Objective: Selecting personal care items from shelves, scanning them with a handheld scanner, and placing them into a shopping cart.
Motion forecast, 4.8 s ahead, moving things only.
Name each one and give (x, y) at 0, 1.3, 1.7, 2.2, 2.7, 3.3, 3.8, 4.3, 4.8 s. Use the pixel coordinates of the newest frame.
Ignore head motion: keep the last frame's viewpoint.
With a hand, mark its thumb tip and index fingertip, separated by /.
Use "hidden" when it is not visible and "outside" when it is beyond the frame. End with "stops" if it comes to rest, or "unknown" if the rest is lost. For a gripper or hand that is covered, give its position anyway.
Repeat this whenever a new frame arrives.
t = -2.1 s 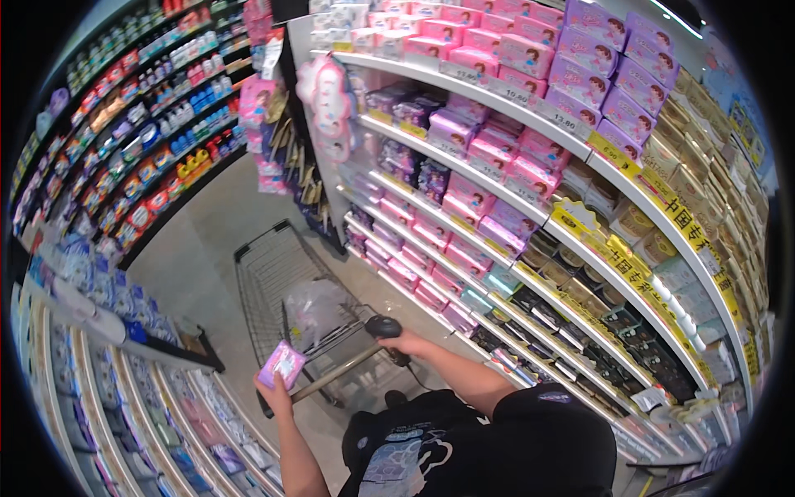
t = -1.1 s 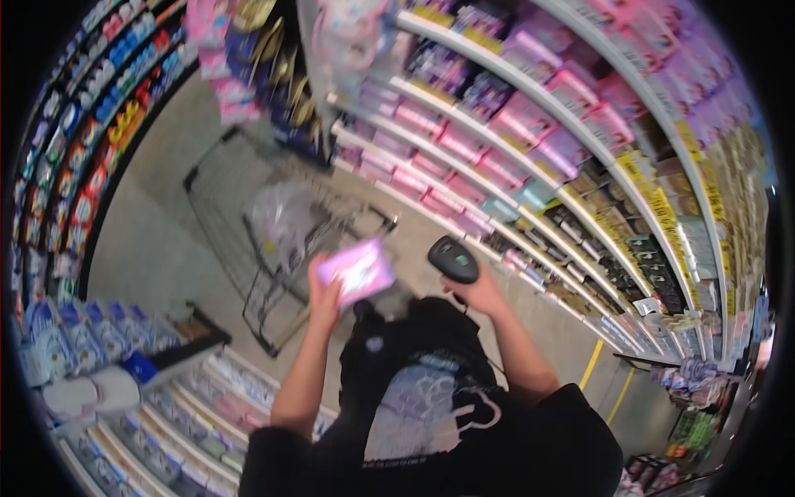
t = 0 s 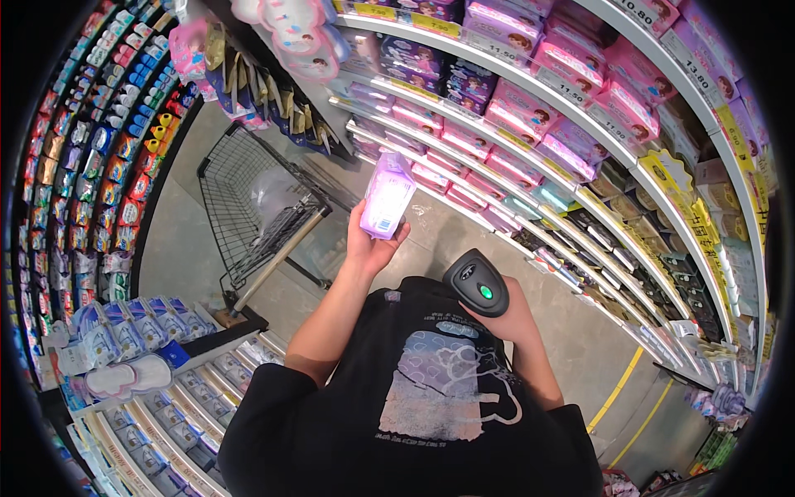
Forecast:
light purple sanitary pad pack: (388, 195) (451, 161) (480, 189) (487, 206) (476, 185) (500, 155) (506, 141) (509, 147) (507, 152)
black handheld barcode scanner: (477, 283) (500, 251) (523, 217) (547, 212) (539, 267) (520, 294) (507, 311) (504, 314) (503, 317)
left hand: (364, 199)/(388, 197) (432, 164)/(424, 126) (453, 205)/(469, 166) (480, 188)/(481, 165) (469, 155)/(466, 133) (491, 138)/(496, 121) (499, 130)/(503, 108) (500, 139)/(501, 111) (498, 142)/(495, 113)
right hand: (463, 305)/(468, 288) (472, 256)/(489, 234) (495, 219)/(515, 186) (529, 213)/(523, 198) (524, 268)/(523, 273) (486, 327)/(486, 330) (495, 310)/(493, 315) (489, 317)/(489, 320) (490, 320)/(488, 323)

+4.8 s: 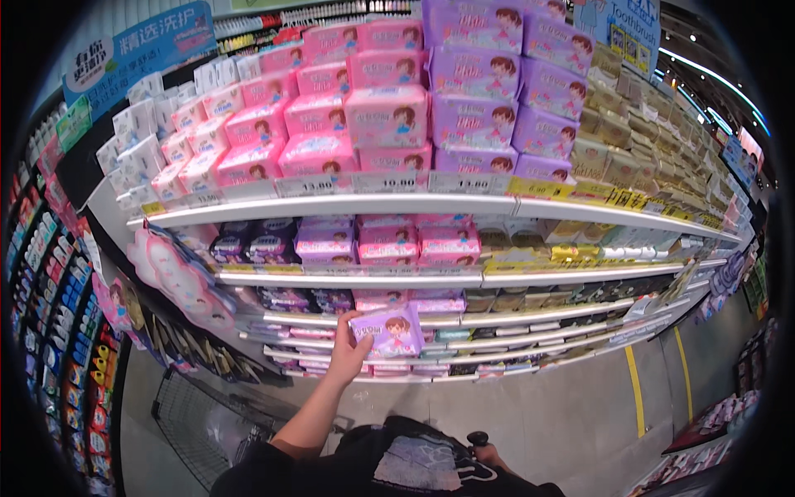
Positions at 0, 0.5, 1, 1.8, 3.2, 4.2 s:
light purple sanitary pad pack: (386, 333) (374, 326) (309, 290) (328, 226) (322, 223) (322, 223)
black handheld barcode scanner: (477, 439) (478, 441) (479, 444) (477, 442) (475, 434) (446, 450)
left hand: (370, 337)/(358, 314) (362, 335)/(346, 311) (293, 303)/(273, 287) (318, 232)/(285, 208) (304, 407)/(294, 403) (237, 434)/(241, 436)
right hand: (467, 448)/(468, 450) (465, 452)/(469, 453) (468, 457)/(468, 455) (468, 450)/(468, 452) (470, 444)/(473, 446) (440, 461)/(447, 464)

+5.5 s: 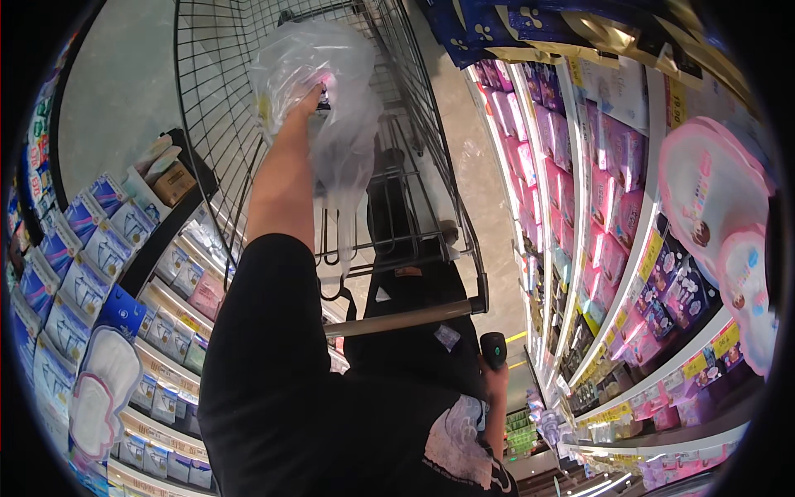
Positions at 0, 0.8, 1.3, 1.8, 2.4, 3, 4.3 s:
dark purple sanitary pad pack: (323, 94) (324, 87) (380, 255) (516, 305) (544, 291) (540, 293) (567, 315)
black handheld barcode scanner: (493, 349) (498, 329) (537, 326) (531, 406) (528, 406) (520, 408) (524, 397)
translucent plastic bag: (317, 87) (331, 75) (385, 171) stops
left hand: (326, 79)/(315, 81) (323, 104)/(305, 85) (362, 276)/(334, 207) (514, 305)/(532, 264) (557, 280)/(566, 254) (553, 282)/(563, 255) (568, 320)/(585, 291)
right hand: (479, 357)/(482, 359) (484, 338)/(487, 340) (518, 343)/(525, 328) (520, 417)/(531, 401) (516, 417)/(530, 402) (509, 418)/(523, 406) (509, 409)/(525, 393)

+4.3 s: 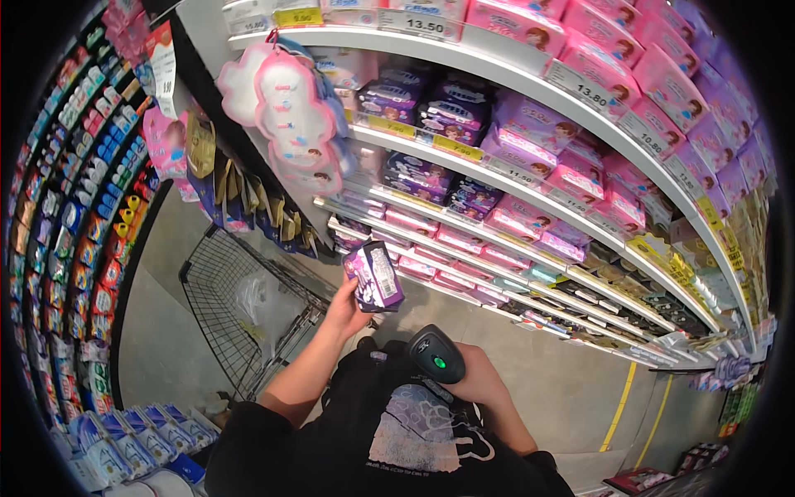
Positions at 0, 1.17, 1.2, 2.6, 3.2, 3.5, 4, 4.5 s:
dark purple sanitary pad pack: (374, 277) (440, 275) (440, 279) (455, 95) (447, 93) (455, 97) stops
black handheld barcode scanner: (436, 355) (514, 312) (516, 310) (494, 339) (515, 333) (513, 331) (483, 323) (494, 384)
left hand: (353, 275)/(368, 258) (433, 300)/(433, 273) (433, 305)/(436, 280) (426, 102)/(437, 67) (421, 98)/(404, 65) (421, 97)/(402, 54) (316, 288)/(308, 272) (329, 326)/(325, 311)
right hand: (435, 376)/(436, 352) (497, 332)/(482, 275) (498, 332)/(483, 276) (468, 351)/(468, 327) (494, 340)/(491, 318) (492, 340)/(489, 319) (475, 335)/(476, 333) (482, 396)/(488, 400)

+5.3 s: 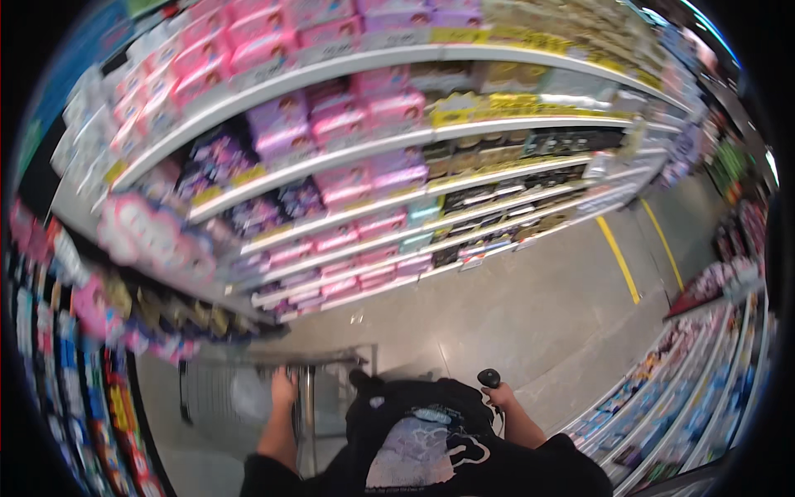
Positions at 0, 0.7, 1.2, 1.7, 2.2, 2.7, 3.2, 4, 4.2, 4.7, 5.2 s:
black handheld barcode scanner: (489, 378) (523, 399) (513, 417) (499, 449) (488, 463) (502, 471) (510, 478) (541, 453) (548, 443) (546, 459) (588, 435)
wire shopping cart: (255, 395) (284, 409) (297, 391) (335, 394) (382, 411) (423, 404) (476, 366) (580, 328) (597, 321) (632, 297) (649, 283)
left hand: (294, 372)/(285, 361) (344, 373)/(334, 369) (369, 376)/(354, 360) (383, 393)/(376, 374) (420, 414)/(416, 396) (464, 415)/(464, 401) (506, 415)/(509, 403) (541, 399)/(548, 388) (546, 379)/(557, 370) (584, 305)/(582, 294) (603, 284)/(603, 275)
right hand: (480, 392)/(485, 393) (514, 406)/(514, 407) (501, 429)/(507, 431) (489, 459)/(496, 455) (478, 469)/(481, 471) (490, 477)/(491, 479) (499, 481)/(500, 482) (532, 452)/(530, 455) (539, 445)/(536, 450) (539, 457)/(537, 461) (581, 434)/(576, 439)

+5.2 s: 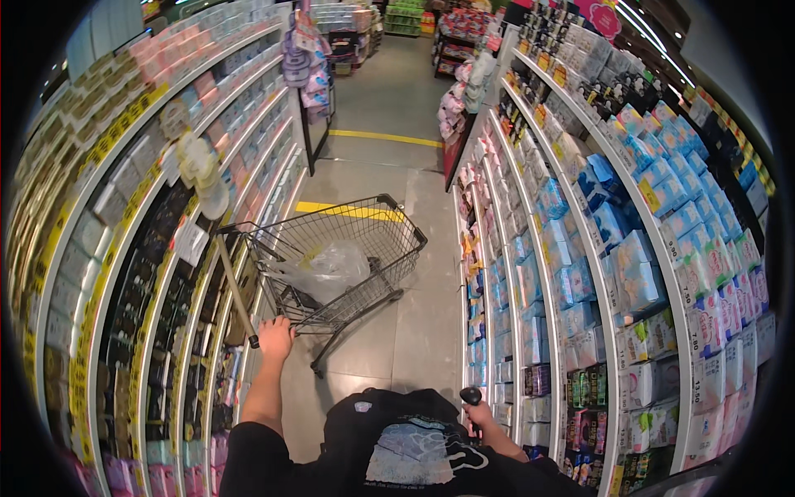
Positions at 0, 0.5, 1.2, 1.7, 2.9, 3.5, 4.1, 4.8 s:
black handheld barcode scanner: (471, 396) (448, 375) (426, 254) (424, 264) (411, 240) (396, 226) (347, 207) (405, 193)
wire shopping cart: (329, 267) (347, 234) (373, 210) (398, 192) (429, 184) (437, 176) stops
translucent plastic bag: (330, 271) (330, 271) (330, 271) (330, 271) (330, 271) (330, 271) (431, 186) (445, 170)
left hand: (293, 331)/(285, 325) (298, 290)/(288, 277) (311, 223)/(303, 216) (348, 175)/(340, 170) (384, 147)/(387, 140) (429, 149)/(434, 150) (450, 189)/(448, 198) (429, 184)/(434, 192)
right hand: (462, 407)/(465, 410) (439, 384)/(445, 389) (420, 261)/(428, 255) (413, 265)/(419, 272) (401, 234)/(404, 242) (387, 217)/(383, 225) (341, 197)/(335, 202) (397, 186)/(396, 191)

